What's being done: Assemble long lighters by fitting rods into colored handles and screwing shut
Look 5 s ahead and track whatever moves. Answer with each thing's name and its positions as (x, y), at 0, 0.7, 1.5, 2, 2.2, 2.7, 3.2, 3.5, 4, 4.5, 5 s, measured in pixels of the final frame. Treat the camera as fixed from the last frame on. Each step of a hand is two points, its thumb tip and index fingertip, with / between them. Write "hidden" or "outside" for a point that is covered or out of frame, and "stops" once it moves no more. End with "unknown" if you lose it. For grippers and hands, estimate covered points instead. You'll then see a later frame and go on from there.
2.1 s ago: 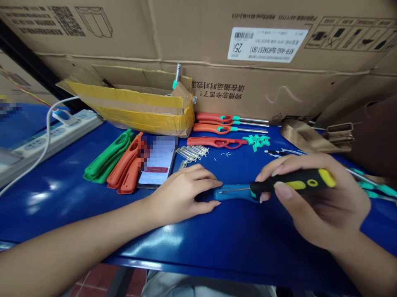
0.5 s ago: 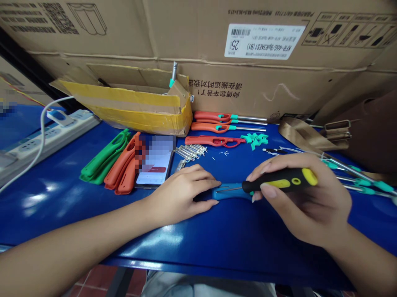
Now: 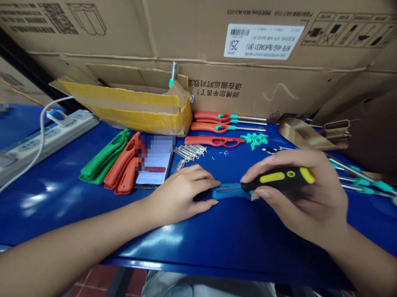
black and yellow screwdriver: (272, 181) (268, 184) (264, 188) (269, 192) (267, 186) (271, 195) (268, 191) (265, 189) (263, 181) (263, 187) (262, 187)
right hand: (252, 189)/(264, 166) (257, 199)/(263, 159) (256, 203)/(266, 161) (258, 202)/(257, 168) (268, 197)/(266, 155) (262, 198)/(258, 177) (274, 202)/(281, 154) (260, 193)/(261, 159) (263, 191)/(264, 153) (261, 201)/(270, 156) (257, 198)/(255, 162)

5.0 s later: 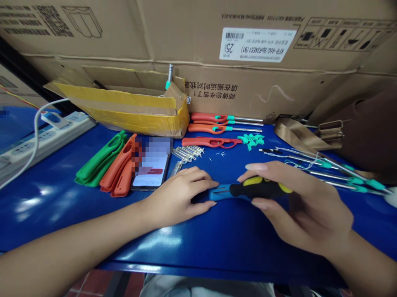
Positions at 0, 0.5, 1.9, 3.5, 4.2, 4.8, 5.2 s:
black and yellow screwdriver: (256, 188) (254, 189) (255, 188) hidden (256, 189) (252, 181) (250, 186)

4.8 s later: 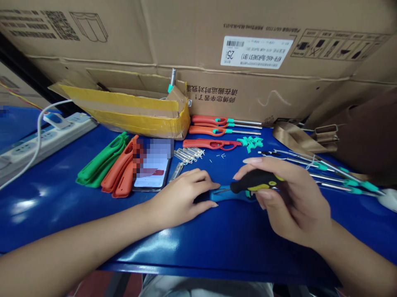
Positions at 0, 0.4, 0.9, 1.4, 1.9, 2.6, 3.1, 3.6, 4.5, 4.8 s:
black and yellow screwdriver: (253, 181) (252, 186) (245, 187) (238, 179) (237, 176) (237, 179) (238, 178) (237, 185) (237, 193) (237, 191)
blue long lighter: (232, 195) (229, 195) (223, 195) (231, 195) (232, 194) (231, 194) (234, 195) (229, 196) (219, 197) (220, 196)
right hand: (255, 192)/(249, 159) (252, 196)/(245, 159) (241, 190)/(232, 163) (239, 188)/(226, 159) (245, 189)/(226, 154) (238, 190)/(226, 157) (249, 186)/(226, 154) (241, 192)/(226, 169) (233, 204)/(219, 177) (239, 202)/(221, 173)

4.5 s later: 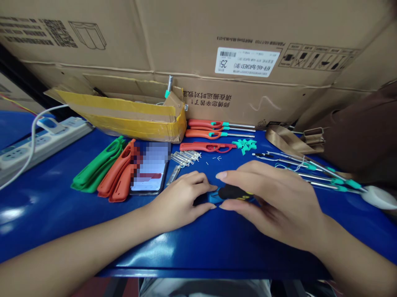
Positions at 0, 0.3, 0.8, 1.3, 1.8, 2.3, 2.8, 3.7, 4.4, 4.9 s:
black and yellow screwdriver: (232, 193) (231, 191) (229, 194) (229, 191) (236, 187) (236, 191) (242, 189) (320, 139) (290, 145) (279, 152)
blue long lighter: (216, 198) (217, 198) (215, 198) (215, 198) (216, 198) (214, 199) (215, 198) (222, 192) (230, 167) (214, 131)
left hand: (215, 206)/(219, 191) (214, 206)/(219, 192) (215, 206)/(219, 190) (214, 205)/(219, 192) (216, 206)/(217, 197) (216, 204)/(218, 196) (216, 205)/(218, 196) (194, 200)/(202, 186) (221, 173)/(230, 163) (212, 134)/(213, 130)
right hand: (228, 203)/(215, 178) (234, 202)/(217, 174) (232, 202)/(218, 179) (236, 195)/(214, 177) (229, 194)/(227, 173) (225, 200)/(224, 178) (231, 195)/(226, 174) (322, 123)/(325, 121) (287, 131)/(289, 134) (275, 136)/(280, 139)

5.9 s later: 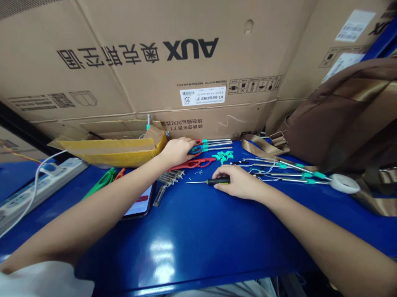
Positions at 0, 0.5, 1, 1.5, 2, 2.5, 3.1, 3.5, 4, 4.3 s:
black and yellow screwdriver: (215, 181) (249, 149) (250, 151) (260, 157) stops
left hand: (194, 154)/(194, 146) (194, 153)/(193, 148) (190, 153)/(189, 149) (193, 162)/(192, 156) (187, 161)/(189, 157) (180, 159)/(184, 154) (179, 155)/(187, 148) (180, 151)/(186, 147) (180, 148)/(188, 146) (182, 152)/(185, 152)
right hand: (216, 185)/(213, 182) (250, 152)/(246, 149) (250, 153)/(247, 149) (225, 165)/(222, 163) (223, 169)/(219, 167) (222, 170)/(218, 167) (222, 171)/(218, 168) stops

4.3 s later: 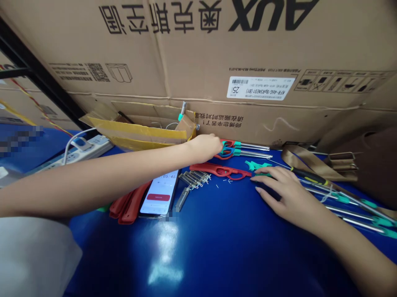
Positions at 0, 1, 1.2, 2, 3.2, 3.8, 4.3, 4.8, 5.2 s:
blue long lighter: (226, 148) (227, 151) (227, 153) (226, 152) (225, 152) (224, 152) (224, 151) (233, 154) (233, 154)
left hand: (211, 151)/(214, 151) (219, 156)/(213, 149) (219, 157)/(216, 150) (218, 156)/(214, 149) (218, 159)/(217, 151) (219, 157)/(217, 151) (215, 158)/(216, 148) (220, 174)/(226, 162) (217, 177)/(221, 167)

